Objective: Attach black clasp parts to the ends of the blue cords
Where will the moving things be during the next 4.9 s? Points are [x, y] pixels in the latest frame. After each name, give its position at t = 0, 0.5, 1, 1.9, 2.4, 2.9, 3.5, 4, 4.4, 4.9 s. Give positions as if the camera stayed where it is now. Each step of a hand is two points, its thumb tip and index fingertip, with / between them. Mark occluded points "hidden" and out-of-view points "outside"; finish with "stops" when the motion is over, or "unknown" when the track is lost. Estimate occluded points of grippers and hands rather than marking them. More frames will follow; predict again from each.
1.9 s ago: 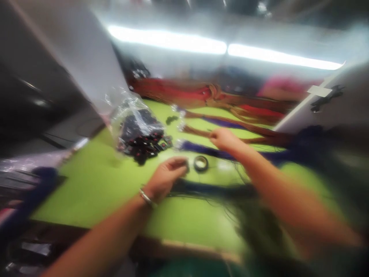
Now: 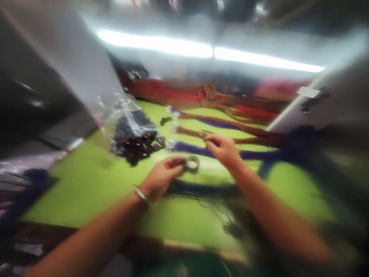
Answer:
small black connector: [185, 163] [198, 155] [197, 158] [199, 159] [198, 157] [198, 159] [209, 159] hidden hidden hidden
thin blue wire: [206, 203] [209, 198] [207, 201] [207, 202] [208, 200] [207, 203] [231, 182] hidden hidden hidden
thin brown wire: [205, 140] [203, 153] [202, 156] [202, 157] [202, 155] [202, 157] [230, 174] hidden hidden hidden
left hand: [187, 165]/[187, 157] [197, 159]/[196, 150] [197, 161]/[195, 153] [198, 165]/[197, 156] [198, 161]/[197, 154] [198, 165]/[197, 156] [191, 154]/[193, 148] [148, 133]/[150, 132] [145, 139]/[145, 142] [150, 156]/[152, 153]
right hand: [208, 142]/[205, 142] [204, 155]/[201, 158] [204, 157]/[201, 160] [203, 159]/[202, 162] [201, 157]/[200, 158] [201, 159]/[200, 162] [217, 165]/[215, 162] [261, 174]/[257, 181] [175, 178]/[177, 180] [178, 170]/[176, 172]

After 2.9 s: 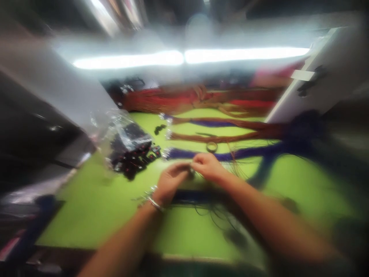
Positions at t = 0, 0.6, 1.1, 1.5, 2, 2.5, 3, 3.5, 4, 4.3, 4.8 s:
small black connector: [190, 166] [199, 166] hidden hidden hidden hidden hidden hidden hidden hidden hidden
small black connector: hidden hidden hidden hidden [142, 162] [163, 160] [175, 167] [175, 169] [175, 168] [175, 169] [172, 167]
thin blue wire: [203, 212] [223, 188] hidden hidden hidden hidden hidden hidden hidden hidden hidden
thin brown wire: [194, 163] [221, 180] hidden hidden hidden hidden hidden hidden hidden hidden hidden
thin black wire: hidden hidden hidden [167, 185] [169, 183] [178, 169] [182, 167] stops
left hand: [190, 173]/[189, 164] [178, 165]/[182, 156] [132, 150]/[136, 148] [135, 155]/[136, 157] [146, 169]/[147, 166] [164, 164]/[165, 158] [175, 167]/[178, 161] [174, 167]/[177, 160] [174, 166]/[178, 162] [175, 168]/[177, 162] [174, 167]/[175, 162]
right hand: [193, 165]/[194, 169] [207, 172]/[205, 168] [252, 176]/[253, 183] [170, 189]/[172, 191] [171, 180]/[169, 184] [178, 170]/[179, 173] [183, 169]/[183, 173] [182, 168]/[183, 172] [183, 170]/[187, 175] [182, 170]/[186, 175] [184, 168]/[185, 173]

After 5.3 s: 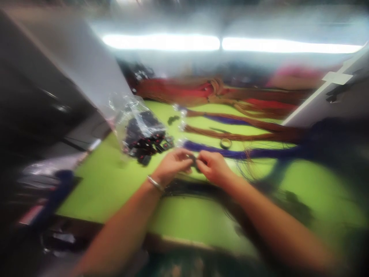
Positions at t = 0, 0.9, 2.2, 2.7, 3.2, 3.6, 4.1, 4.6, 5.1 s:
small black connector: [193, 160] [190, 175] [192, 156] [194, 157] [194, 157] [193, 159] [195, 159] [196, 160] [194, 157]
thin black wire: [197, 159] [209, 184] hidden hidden hidden hidden hidden hidden hidden
thin blue wire: hidden [197, 145] [200, 156] [199, 158] [199, 157] [198, 158] [199, 159] [199, 159] [208, 176]
left hand: [195, 162]/[194, 156] [188, 184]/[193, 179] [193, 157]/[194, 151] [195, 159]/[194, 153] [195, 158]/[194, 153] [195, 159]/[195, 155] [198, 162]/[197, 157] [198, 163]/[198, 157] [198, 160]/[197, 155]
right hand: [198, 162]/[200, 167] [197, 145]/[199, 146] [202, 158]/[204, 163] [201, 161]/[202, 165] [202, 159]/[201, 162] [202, 160]/[203, 165] [201, 162]/[203, 167] [200, 164]/[201, 167] [202, 150]/[201, 152]

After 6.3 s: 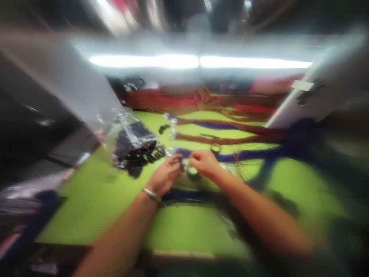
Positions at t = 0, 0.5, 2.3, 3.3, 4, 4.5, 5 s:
small black connector: hidden hidden hidden hidden [166, 154] [179, 161] [176, 163]
thin black wire: hidden hidden hidden [169, 182] [185, 163] [189, 163] [189, 161]
left hand: [182, 164]/[182, 157] [185, 166]/[185, 159] [169, 155]/[170, 152] [157, 159]/[154, 155] [166, 159]/[168, 150] [179, 163]/[181, 158] [179, 165]/[180, 158]
right hand: [192, 161]/[189, 165] [191, 163]/[193, 166] [268, 198]/[264, 194] [172, 179]/[170, 179] [186, 165]/[186, 170] [190, 164]/[190, 169] [189, 163]/[190, 167]

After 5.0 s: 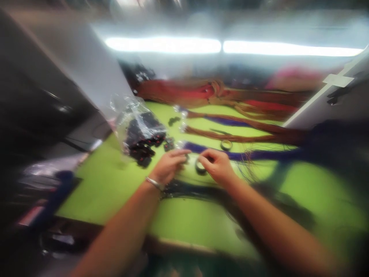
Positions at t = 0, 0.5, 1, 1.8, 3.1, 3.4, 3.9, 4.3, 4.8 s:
small black connector: [186, 156] [188, 157] [190, 159] [188, 161] [191, 163] [183, 165] [183, 167] [184, 167] [185, 157]
thin black wire: [199, 156] [199, 157] [198, 159] [196, 160] [196, 163] [215, 179] [212, 180] [213, 181] [212, 176]
thin blue wire: hidden hidden hidden hidden hidden [200, 147] [198, 145] [196, 144] [186, 140]
left hand: [189, 159]/[190, 152] [190, 158]/[191, 150] [190, 159]/[195, 151] [190, 158]/[194, 155] [192, 163]/[195, 159] [185, 172]/[189, 167] [185, 174]/[190, 169] [185, 174]/[191, 170] [188, 164]/[191, 158]
right hand: [200, 158]/[200, 162] [200, 159]/[199, 161] [199, 160]/[198, 163] [200, 162]/[202, 169] [196, 167]/[197, 171] [199, 151]/[197, 151] [197, 143]/[198, 144] [196, 144]/[196, 146] [189, 142]/[187, 146]

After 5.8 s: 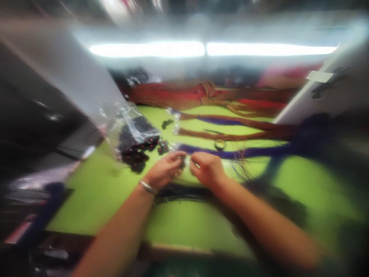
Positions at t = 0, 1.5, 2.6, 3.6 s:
thin blue wire: [191, 158] [191, 160] [207, 173] [209, 177]
thin brown wire: hidden hidden [213, 133] [184, 138]
left hand: [183, 161]/[186, 155] [188, 163]/[189, 157] [184, 158]/[185, 152] [183, 158]/[178, 144]
right hand: [193, 161]/[194, 166] [192, 163]/[193, 168] [211, 132]/[212, 134] [187, 140]/[186, 144]

